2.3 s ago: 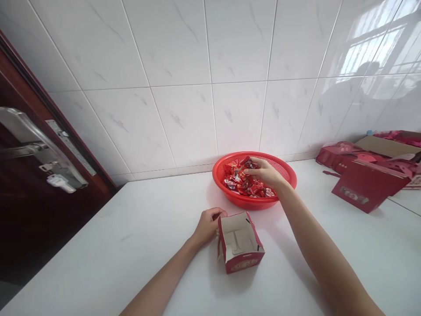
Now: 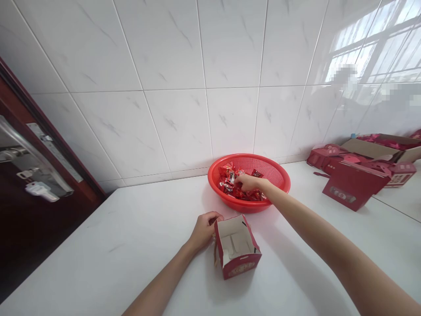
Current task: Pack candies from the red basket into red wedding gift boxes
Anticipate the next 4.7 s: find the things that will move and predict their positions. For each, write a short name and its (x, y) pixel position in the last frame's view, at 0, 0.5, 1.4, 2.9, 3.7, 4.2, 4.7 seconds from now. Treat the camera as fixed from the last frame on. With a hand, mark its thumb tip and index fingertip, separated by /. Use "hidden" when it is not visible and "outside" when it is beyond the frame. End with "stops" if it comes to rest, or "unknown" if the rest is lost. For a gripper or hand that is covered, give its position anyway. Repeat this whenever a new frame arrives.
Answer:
pale pink candy packet: hidden hidden hidden (217, 181) (211, 202) (215, 201) (213, 196)
left hand: (223, 222)/(223, 225) (222, 223)/(223, 225) (223, 223)/(224, 225) (222, 213)/(224, 216) (208, 204)/(209, 202) (211, 206)/(210, 200) (220, 200)/(218, 192)
right hand: (243, 192)/(236, 191) (240, 197)/(234, 199) (231, 179)/(233, 182) (225, 177)/(233, 183) (220, 202)/(216, 200) (218, 206)/(227, 203) (220, 202)/(234, 198)

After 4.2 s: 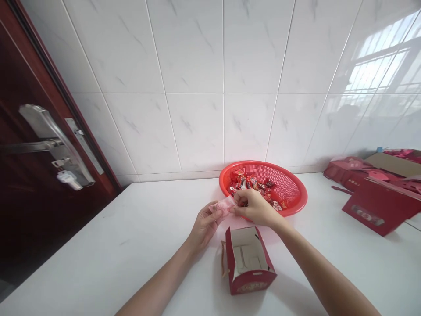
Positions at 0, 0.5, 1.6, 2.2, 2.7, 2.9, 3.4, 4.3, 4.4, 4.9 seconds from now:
pale pink candy packet: (226, 206) (226, 201) (232, 210) (233, 215) (234, 220) (235, 221) (233, 222) hidden hidden hidden
red and black wrapped candy: hidden hidden hidden (235, 201) (235, 206) (235, 208) (233, 214) (234, 217) stops
left hand: (222, 210)/(221, 204) (234, 206)/(231, 197) (235, 206)/(238, 214) (231, 205)/(232, 218) (232, 209)/(232, 222) (234, 211)/(234, 222) (230, 214)/(232, 223) (230, 217)/(232, 229) stops
right hand: (229, 212)/(239, 209) (234, 208)/(247, 206) (232, 214)/(222, 185) (235, 205)/(228, 201) (233, 212)/(231, 209) (233, 216)/(230, 211) (273, 208)/(264, 198) (258, 181)/(268, 185) (258, 179)/(263, 183) (260, 184)/(262, 179)

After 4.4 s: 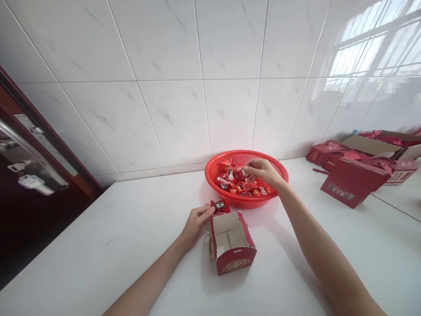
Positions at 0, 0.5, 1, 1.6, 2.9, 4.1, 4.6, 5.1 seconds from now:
red and black wrapped candy: (220, 206) (220, 207) (220, 205) (217, 202) (210, 203) (219, 207) stops
dark red snack packet with white label: (247, 171) (246, 170) (244, 171) (244, 172) (216, 196) stops
left hand: (216, 207)/(218, 218) (216, 206)/(218, 218) (215, 206)/(219, 215) (213, 204)/(217, 209) (210, 204)/(214, 205) (210, 201)/(215, 209) stops
right hand: (240, 168)/(247, 171) (244, 172)/(246, 168) (243, 174)/(244, 167) (244, 176)/(243, 168) (220, 197)/(212, 196) (250, 183)/(250, 181) (250, 182)/(253, 182) (238, 174)/(243, 179)

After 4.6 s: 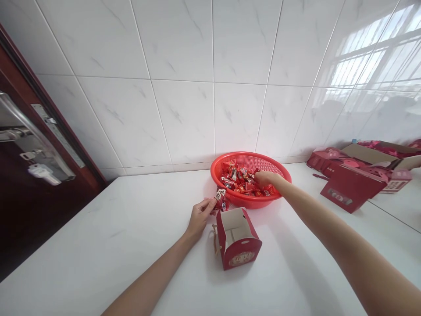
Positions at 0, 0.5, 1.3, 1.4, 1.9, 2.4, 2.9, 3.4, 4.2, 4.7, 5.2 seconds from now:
pale pink candy packet: hidden hidden hidden (221, 184) (228, 183) (240, 179) (244, 202) (241, 210) (243, 245) (238, 239) (239, 235)
red and black wrapped candy: (222, 205) (222, 206) (220, 190) (223, 199) (231, 196) (251, 190) (253, 210) (248, 220) (235, 233) (237, 225) (240, 228)
dark red snack packet with white label: (220, 197) (221, 196) (211, 174) (216, 177) (219, 178) (209, 185) (208, 203) (213, 255) (210, 275) (210, 276) (211, 278)
small orange-red wrapped candy: hidden (252, 186) (236, 183) (237, 186) (245, 185) (268, 178) (266, 189) (257, 197) (241, 211) (238, 208) hidden
left hand: (217, 199)/(221, 206) (217, 199)/(221, 206) (211, 182)/(216, 189) (214, 184)/(217, 191) (218, 186)/(222, 189) (203, 181)/(206, 186) (206, 198)/(199, 196) (231, 223)/(237, 233) (238, 257)/(228, 236) (238, 257)/(233, 226) (237, 259)/(237, 222)
right hand: (252, 183)/(256, 183) (247, 173)/(250, 179) (222, 191)/(228, 189) (220, 196)/(228, 192) (229, 191)/(232, 192) (251, 184)/(254, 185) (251, 199)/(252, 202) (247, 208)/(246, 211) (241, 221)/(235, 226) (244, 215)/(238, 219) (250, 220)/(246, 224)

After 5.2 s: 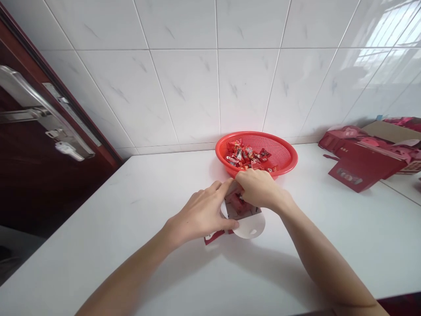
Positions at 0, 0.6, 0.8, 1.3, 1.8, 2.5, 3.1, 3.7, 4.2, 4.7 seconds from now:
red wedding gift box: (243, 214) (244, 218) (244, 219) (245, 216) (246, 219) (246, 218) (249, 217) (245, 195) (250, 220) (250, 221)
red and black wrapped candy: (239, 197) (238, 204) (240, 207) (247, 215) stops
left hand: (236, 223)/(237, 194) (237, 223)/(236, 185) (237, 223)/(237, 180) (238, 222)/(237, 179) (237, 223)/(235, 170) (240, 222)/(235, 172) (242, 224)/(236, 173) stops
right hand: (250, 193)/(246, 196) (245, 200)/(241, 203) (242, 199)/(241, 203) (244, 197)/(232, 199) (237, 205)/(237, 209) (251, 198)/(250, 202) (255, 198)/(250, 204) (245, 222)/(244, 237) (245, 210)/(242, 217) (243, 215)/(242, 214)

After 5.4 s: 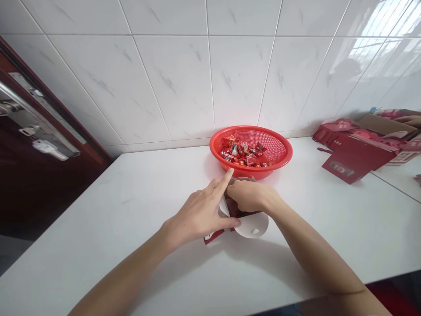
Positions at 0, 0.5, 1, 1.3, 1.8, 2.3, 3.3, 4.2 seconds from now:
red wedding gift box: (245, 217) (245, 217) (245, 216) (245, 215) (245, 215) (245, 215) (246, 226) (248, 224)
dark red snack packet with white label: (212, 236) (213, 236) (212, 237) (218, 228) (218, 203) (229, 209) (245, 217) (247, 227)
left hand: (237, 220)/(232, 171) (239, 219)/(232, 172) (238, 219)/(232, 171) (236, 193)/(234, 166) (217, 169)/(218, 160) (226, 177)/(239, 183) (231, 224)/(241, 214) (230, 228)/(245, 196)

